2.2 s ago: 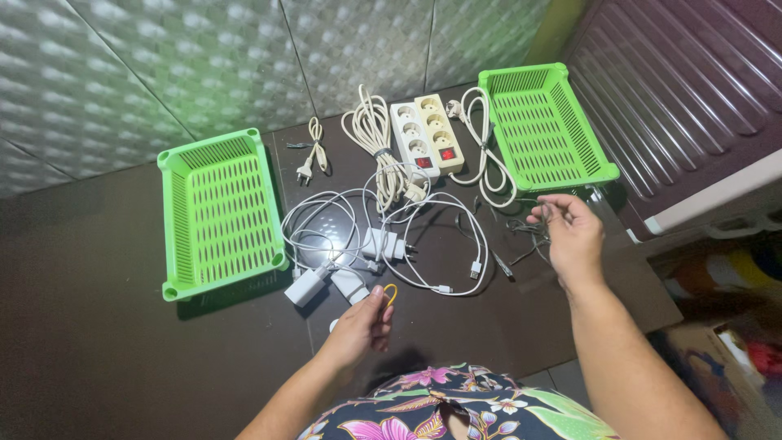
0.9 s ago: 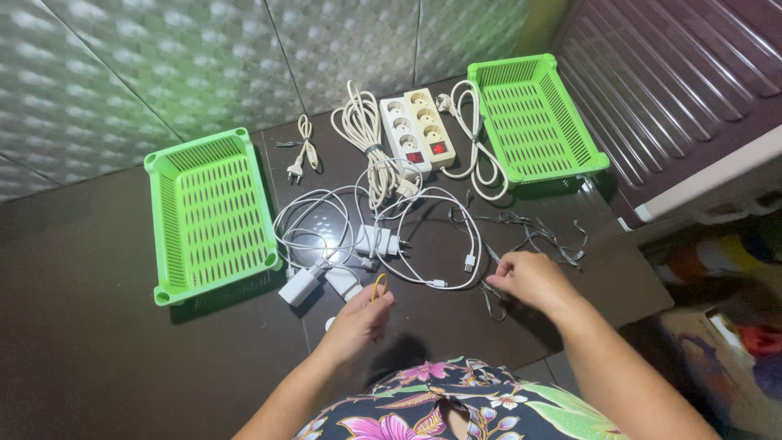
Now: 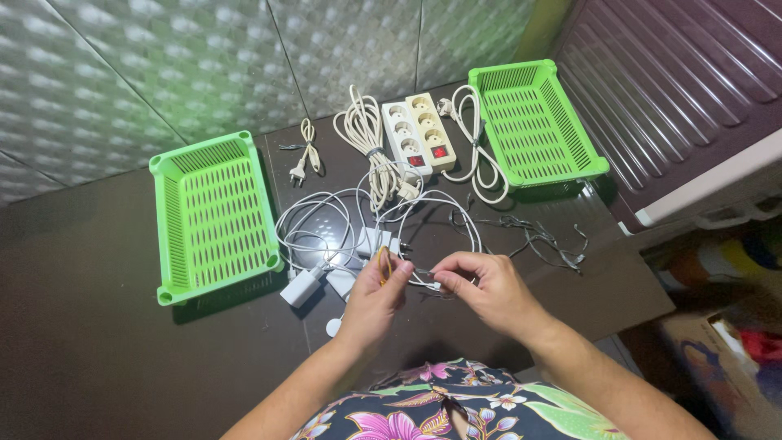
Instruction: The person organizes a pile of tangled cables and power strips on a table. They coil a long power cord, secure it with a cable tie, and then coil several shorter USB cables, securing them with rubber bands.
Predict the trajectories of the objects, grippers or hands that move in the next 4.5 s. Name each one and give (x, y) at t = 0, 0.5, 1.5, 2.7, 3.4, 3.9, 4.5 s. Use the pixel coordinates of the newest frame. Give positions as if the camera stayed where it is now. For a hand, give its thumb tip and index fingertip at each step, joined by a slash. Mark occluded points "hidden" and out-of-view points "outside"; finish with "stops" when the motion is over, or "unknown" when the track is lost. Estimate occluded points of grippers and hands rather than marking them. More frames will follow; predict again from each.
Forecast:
short yellow cable: (384, 258) (323, 239) (340, 252) (415, 269) (404, 268) (403, 288) (407, 262)
grey twist tie: (422, 273) (419, 245) (408, 251) (436, 280) hidden hidden hidden
left hand: (409, 265)/(404, 272) (350, 237)/(348, 245) (365, 247)/(364, 262) (403, 275)/(418, 291) (398, 278)/(404, 291) (397, 273)/(404, 289) (393, 269)/(407, 281)
right hand: (440, 276)/(437, 276) (487, 249)/(481, 249) (484, 244)/(479, 231) (453, 299)/(432, 267) (497, 272)/(482, 257) (409, 274)/(405, 263) (411, 282)/(409, 271)

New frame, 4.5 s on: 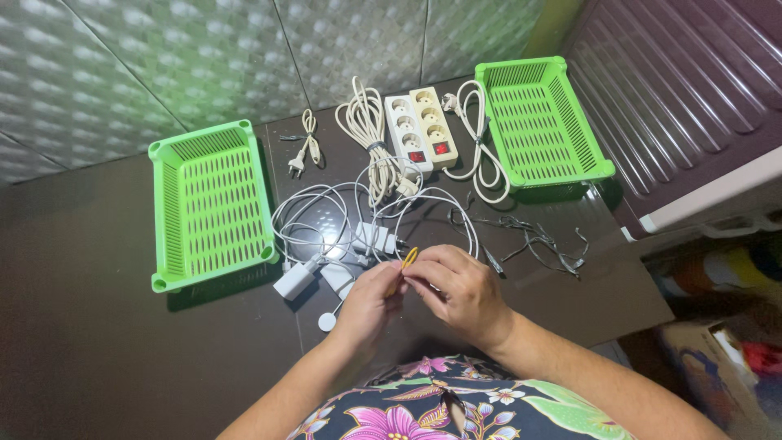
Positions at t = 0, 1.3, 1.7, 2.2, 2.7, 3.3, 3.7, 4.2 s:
short yellow cable: (408, 260) hidden (412, 270) (417, 281) (422, 293) (434, 310) (425, 306) (425, 305)
grey twist tie: hidden hidden (380, 250) (385, 256) (399, 265) (415, 283) (412, 290) (405, 285)
left hand: (394, 267)/(407, 279) (390, 270)/(389, 279) (394, 266)/(401, 272) (385, 262)/(379, 264) (401, 283)/(405, 291) (411, 307)/(414, 301) (411, 296)/(410, 294) (404, 291)/(410, 289)
right hand: (411, 281)/(410, 269) (398, 276)/(405, 266) (414, 272)/(416, 269) (398, 274)/(406, 266) (418, 274)/(415, 274) (425, 275)/(427, 271) (419, 291)/(423, 283) (416, 287)/(412, 274)

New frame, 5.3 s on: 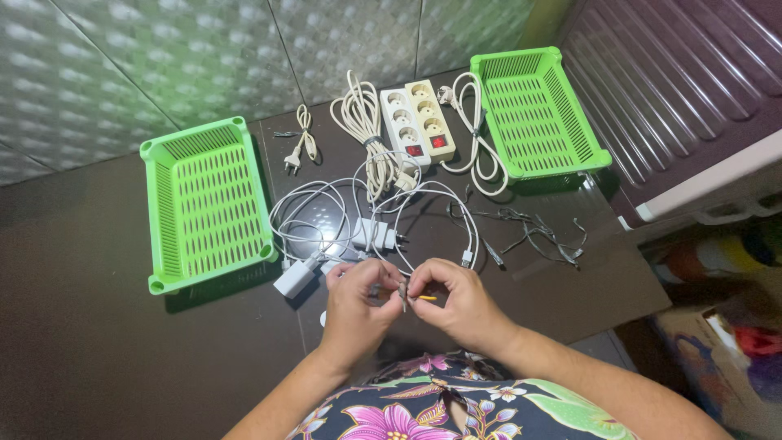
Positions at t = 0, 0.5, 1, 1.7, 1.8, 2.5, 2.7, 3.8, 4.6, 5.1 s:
short yellow cable: (424, 297) (419, 290) (411, 268) (412, 268) (407, 270) (412, 264) (410, 265) (282, 132) (284, 143) (284, 143)
grey twist tie: (404, 293) (405, 285) (400, 269) (394, 257) (398, 266) (421, 274) (417, 274) (268, 128) (276, 129) (276, 129)
left hand: (397, 294)/(388, 290) (401, 283)/(395, 282) (393, 268)/(383, 266) (388, 266)/(389, 248) (406, 290)/(405, 255) (405, 272)/(410, 273) (401, 272)/(407, 271) (279, 144)/(273, 140) (261, 179)/(274, 180) (321, 283)/(298, 239)
right hand: (411, 302)/(416, 295) (417, 271)/(409, 270) (424, 270)/(418, 273) (431, 268)/(430, 275) (430, 265)/(428, 271) (422, 257)/(412, 257) (419, 260)/(411, 257) (431, 278)/(424, 276) (417, 286)/(411, 284) (405, 306)/(399, 304)

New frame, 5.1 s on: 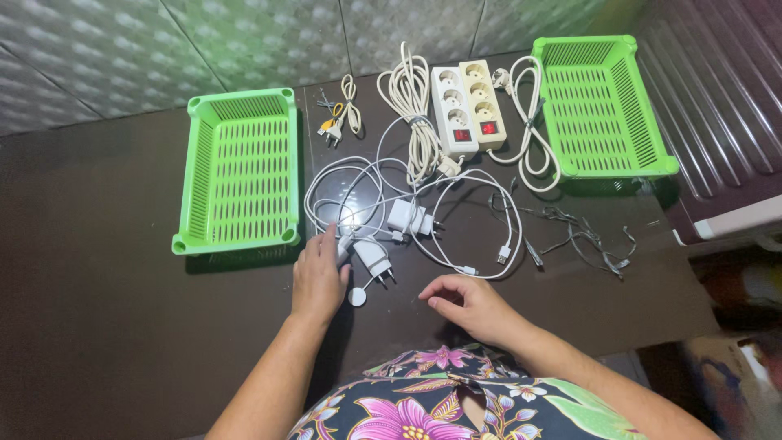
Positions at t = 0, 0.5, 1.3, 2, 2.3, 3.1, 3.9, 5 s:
white USB cable: (363, 175) (357, 178) (440, 58) (300, 25) (382, 121) (398, 109) (371, 119) (394, 198)
left hand: (348, 269)/(331, 222) (353, 223)/(338, 203) (314, 163)/(352, 208) (40, 122)/(176, 183) outside/(46, 174) (113, 132)/(128, 163) (23, 114)/(88, 171) (350, 180)/(360, 208)
right hand: (432, 302)/(426, 299) (433, 312)/(428, 307) (433, 242)/(471, 146) (397, 252)/(389, 197) (395, 242)/(394, 196) (678, 154)/(631, 192) (593, 201)/(584, 220) (410, 269)/(401, 225)

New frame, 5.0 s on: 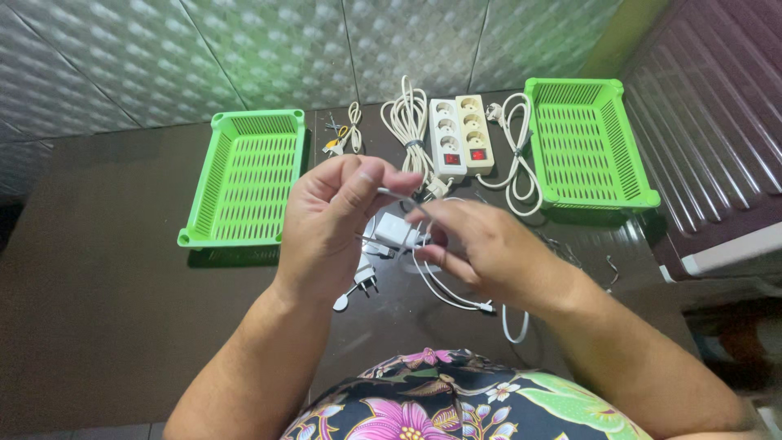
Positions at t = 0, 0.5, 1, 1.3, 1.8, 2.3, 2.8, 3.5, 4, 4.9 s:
white USB cable: (403, 198) (368, 197) (382, 131) (375, 189) (400, 169) (442, 212) (425, 260) (427, 243) (404, 230) (414, 254)
left hand: (368, 167)/(375, 193) (270, 116)/(284, 141) (295, 163)/(337, 156) (322, 174)/(367, 141) (381, 214)/(375, 185) (427, 218)/(446, 221) (412, 216)/(395, 189) (396, 225)/(413, 229) (352, 187)/(359, 199) (431, 224)/(415, 186)
right hand: (416, 256)/(410, 217) (418, 276)/(419, 291) (432, 236)/(405, 230) (427, 247)/(398, 249) (434, 247)/(415, 262) (417, 314)/(410, 315) (423, 293)/(416, 286) (432, 315)/(387, 296) (435, 281)/(416, 280) (420, 278)/(408, 263)

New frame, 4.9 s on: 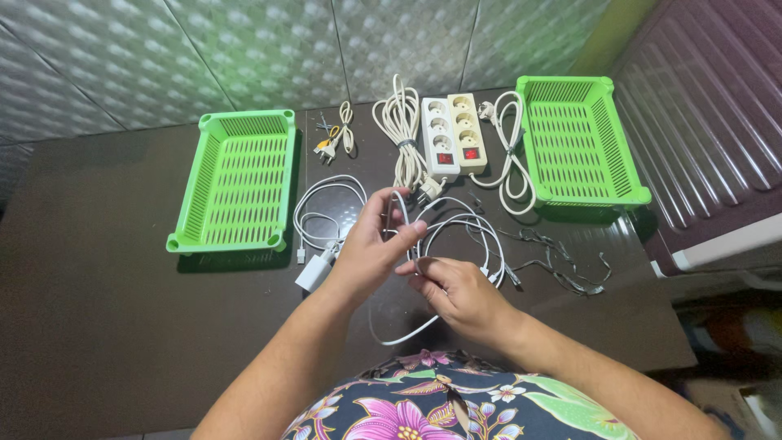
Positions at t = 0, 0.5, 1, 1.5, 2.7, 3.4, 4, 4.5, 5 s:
white USB cable: (407, 257) (388, 251) (395, 261) (412, 243) (364, 270) (424, 248) (430, 242) (448, 246) (423, 217)
left hand: (424, 226)/(407, 188) (344, 182)/(375, 186) (360, 183)/(380, 194) (399, 215)/(414, 223) (340, 192)/(353, 210) (426, 251)/(427, 251) (439, 272)/(415, 274) (482, 287)/(477, 273) (427, 227)/(428, 234)
right hand: (413, 281)/(401, 266) (412, 261)/(390, 250) (403, 271)/(396, 276) (408, 268)/(399, 269) (445, 292)/(437, 283) (443, 243)/(441, 223) (443, 244)/(453, 223) (418, 205)/(437, 198) (471, 158)/(418, 169)

